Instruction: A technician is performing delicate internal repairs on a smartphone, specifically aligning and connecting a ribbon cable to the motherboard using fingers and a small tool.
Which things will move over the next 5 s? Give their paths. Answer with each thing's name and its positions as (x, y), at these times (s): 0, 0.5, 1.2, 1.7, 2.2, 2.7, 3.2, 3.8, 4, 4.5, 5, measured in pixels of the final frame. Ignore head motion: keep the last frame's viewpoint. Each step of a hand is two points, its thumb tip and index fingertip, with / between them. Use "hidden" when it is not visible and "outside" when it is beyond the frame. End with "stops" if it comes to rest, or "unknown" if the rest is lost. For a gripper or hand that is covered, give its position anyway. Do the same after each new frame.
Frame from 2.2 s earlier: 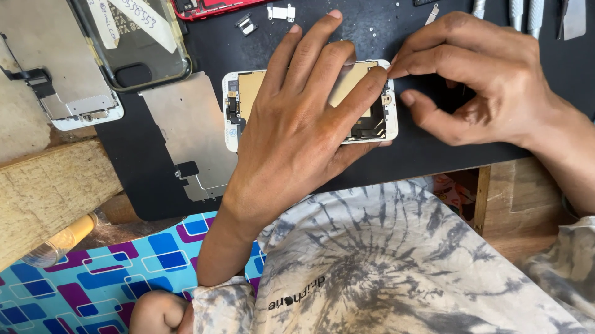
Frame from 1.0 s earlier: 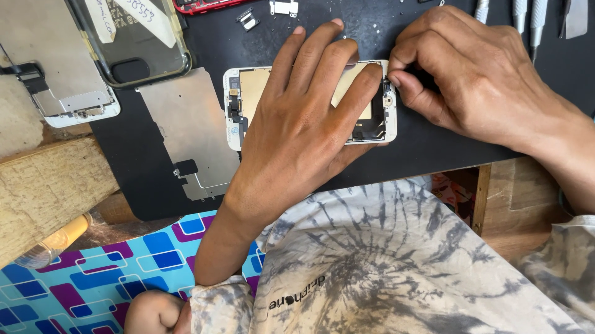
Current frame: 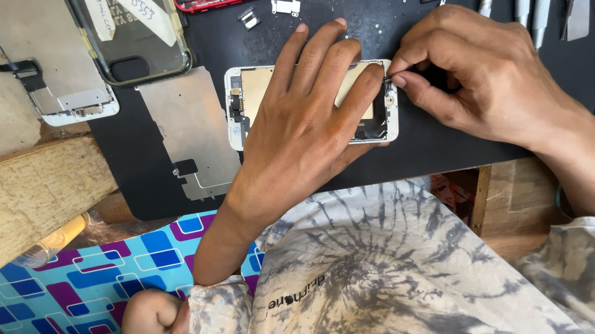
left hand: (405, 126)/(374, 69) (403, 127)/(375, 72) (391, 117)/(384, 74) (384, 130)/(384, 74) (388, 127)/(386, 74) (389, 126)/(386, 75) (392, 132)/(391, 73) (389, 131)/(387, 74) (394, 128)/(385, 74) (403, 128)/(389, 76) (403, 135)/(392, 76)
right hand: (397, 79)/(404, 66) (395, 74)/(403, 64) (395, 77)/(404, 66) (403, 84)/(403, 71) (401, 84)/(397, 74) (402, 91)/(401, 73) (401, 89)/(398, 75) (403, 94)/(403, 81) (401, 91)/(406, 83) (396, 89)/(401, 70) (396, 92)/(404, 80)

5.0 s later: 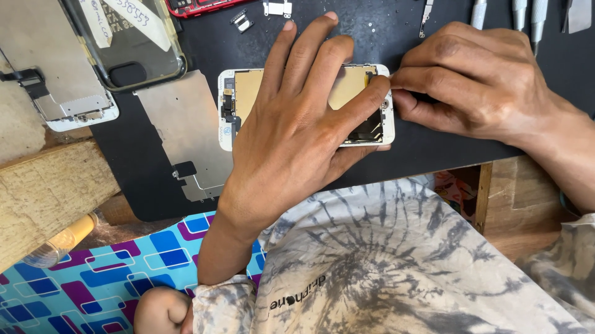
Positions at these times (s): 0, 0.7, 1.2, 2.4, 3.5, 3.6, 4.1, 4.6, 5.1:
left hand: (397, 135)/(384, 77) (401, 133)/(383, 74) (404, 148)/(393, 71) (401, 143)/(391, 71) (395, 138)/(391, 69) (400, 142)/(390, 69) (397, 141)/(391, 68) (379, 134)/(389, 70) (402, 147)/(387, 69)
right hand: (389, 92)/(398, 80) (393, 90)/(398, 69) (403, 97)/(413, 76) (401, 95)/(404, 74) (402, 100)/(403, 77) (403, 94)/(406, 76) (404, 81)/(408, 72) (406, 76)/(403, 71) (403, 82)/(406, 68)

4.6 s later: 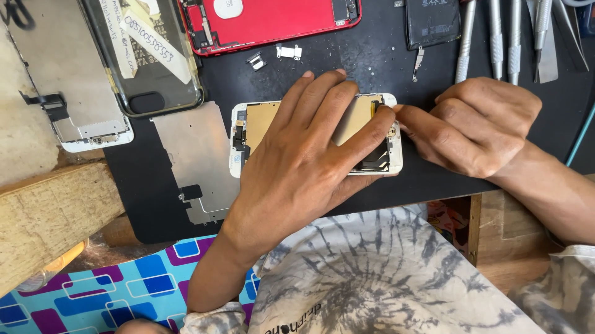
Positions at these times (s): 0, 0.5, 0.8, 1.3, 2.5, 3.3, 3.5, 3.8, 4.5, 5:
left hand: (377, 164)/(387, 110) (398, 177)/(385, 110) (395, 175)/(387, 112) (396, 176)/(386, 107) (397, 175)/(388, 111) (386, 170)/(395, 113) (376, 179)/(394, 116) (384, 189)/(393, 123) (392, 179)/(393, 129) (398, 186)/(395, 126)
right hand: (401, 115)/(399, 110) (399, 120)/(401, 108) (399, 117)/(408, 106) (400, 122)/(402, 109) (394, 121)/(406, 101) (398, 124)/(405, 105) (402, 126)/(404, 110) (399, 134)/(405, 113) (403, 137)/(411, 125) (408, 138)/(418, 124)

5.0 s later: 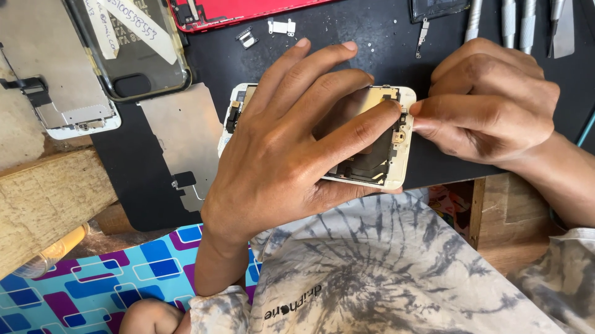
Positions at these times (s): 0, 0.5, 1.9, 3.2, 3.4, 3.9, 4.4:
left hand: (396, 173)/(393, 109) (400, 190)/(390, 117) (386, 195)/(384, 117) (397, 134)/(409, 129) (386, 130)/(402, 130) (385, 129)/(401, 131) (380, 123)/(396, 129)
right hand: (408, 122)/(419, 107) (407, 122)/(419, 109) (408, 138)/(422, 110) (422, 141)/(439, 125) (424, 136)/(436, 124) (442, 140)/(434, 140) (438, 132)/(429, 138)

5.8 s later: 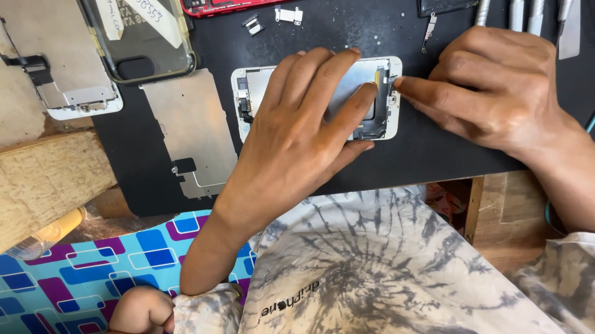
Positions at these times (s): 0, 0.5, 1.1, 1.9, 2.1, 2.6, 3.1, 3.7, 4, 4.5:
left hand: (368, 132)/(368, 88) (367, 146)/(364, 83) (359, 132)/(360, 81) (359, 143)/(377, 81) (361, 143)/(371, 81) (364, 160)/(374, 77) (364, 165)/(374, 81) (370, 173)/(379, 82) (375, 170)/(381, 79) (375, 172)/(380, 79)
right hand: (408, 95)/(402, 85) (398, 83)/(398, 72) (389, 76)/(401, 76) (390, 85)/(403, 77) (391, 86)/(401, 76) (395, 94)/(396, 79) (397, 98)/(394, 85) (400, 102)/(393, 86) (401, 99)/(401, 84) (400, 101)/(393, 86)

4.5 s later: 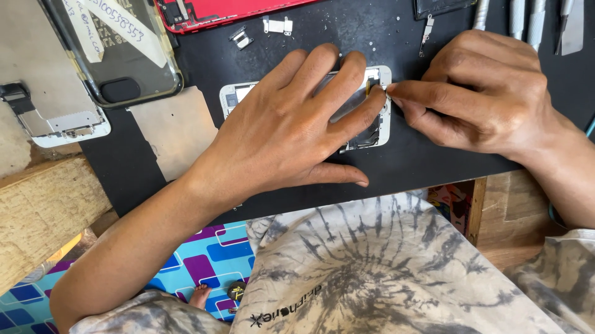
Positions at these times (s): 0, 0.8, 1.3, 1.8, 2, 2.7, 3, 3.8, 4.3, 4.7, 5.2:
left hand: (375, 179)/(376, 85) (375, 184)/(380, 89) (381, 188)/(378, 89) (380, 186)/(383, 89) (380, 183)/(380, 89) (375, 191)/(374, 92) (372, 184)/(375, 89) stops
right hand: (398, 106)/(390, 90) (399, 116)/(393, 97) (396, 102)/(394, 92) (396, 104)/(393, 94) (394, 109)/(395, 95) (388, 100)/(390, 83) (387, 86)/(397, 80) (389, 96)/(395, 80) (389, 102)/(393, 86) (389, 102)/(393, 87) (389, 103)/(394, 94)

